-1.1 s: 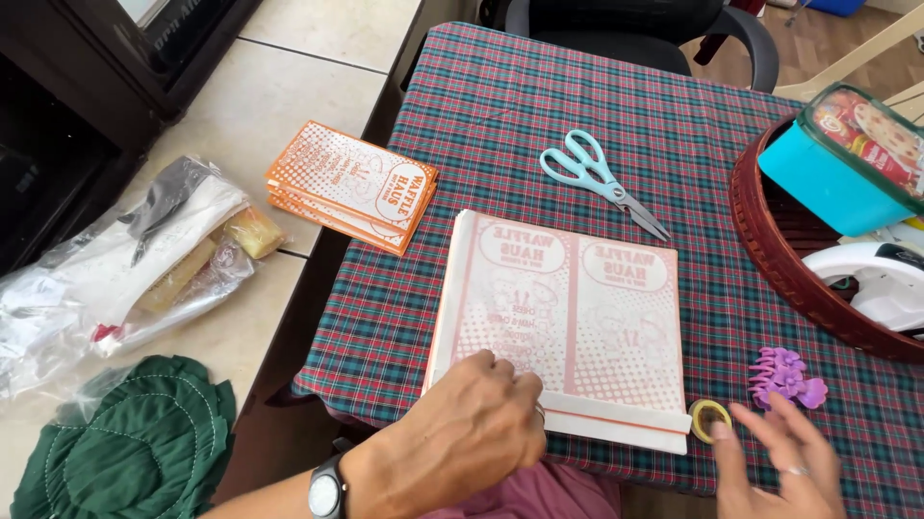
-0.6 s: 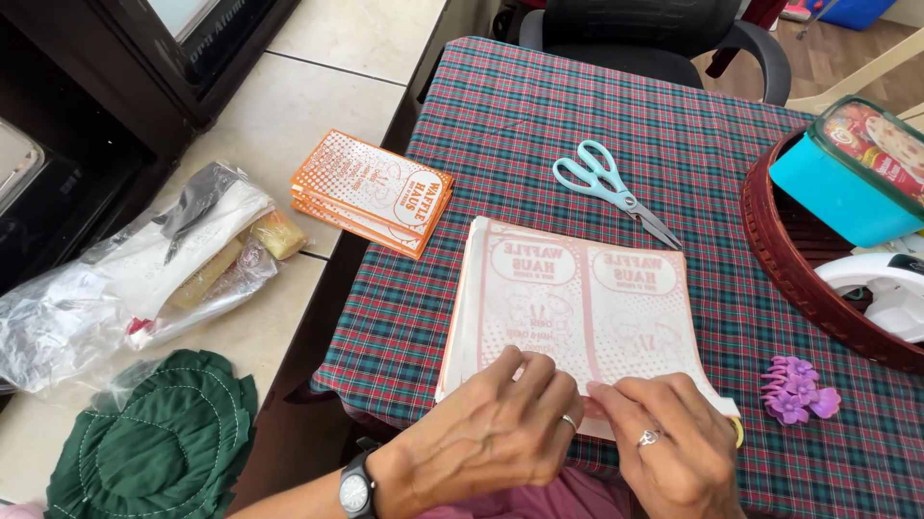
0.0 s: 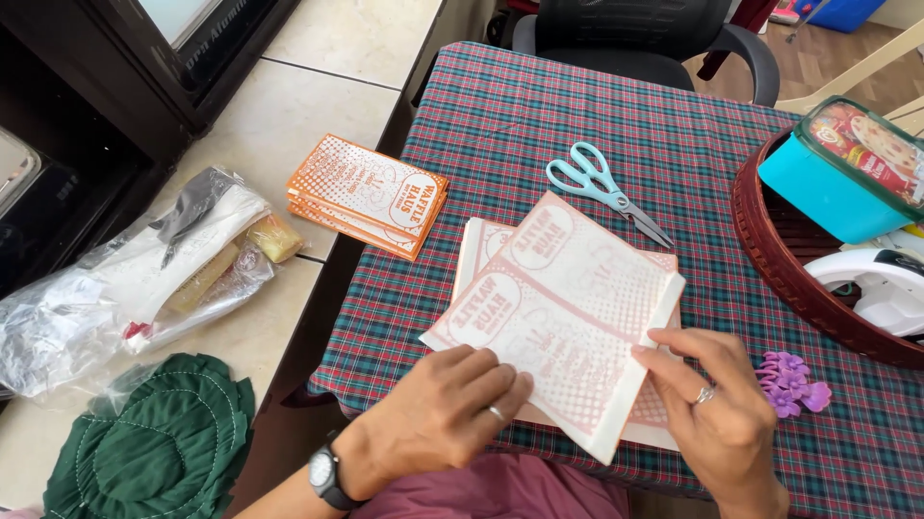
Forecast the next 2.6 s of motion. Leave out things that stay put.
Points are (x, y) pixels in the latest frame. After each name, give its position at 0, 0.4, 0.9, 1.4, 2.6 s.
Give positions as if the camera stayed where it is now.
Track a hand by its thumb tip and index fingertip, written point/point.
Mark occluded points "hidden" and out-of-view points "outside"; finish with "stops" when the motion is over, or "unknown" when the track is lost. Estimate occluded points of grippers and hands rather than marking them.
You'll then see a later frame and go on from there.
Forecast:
Waffle Haus printed paper sheet: (556, 320) (566, 298) stops
left hand: (522, 395)/(523, 380) (577, 400)/(547, 434) (583, 418)/(571, 444) (631, 398)/(608, 401) (623, 397)/(603, 393)
right hand: (649, 367)/(639, 349) (644, 422)/(644, 412) (643, 426)/(647, 415) (653, 418)/(647, 400) (645, 418)/(656, 423)

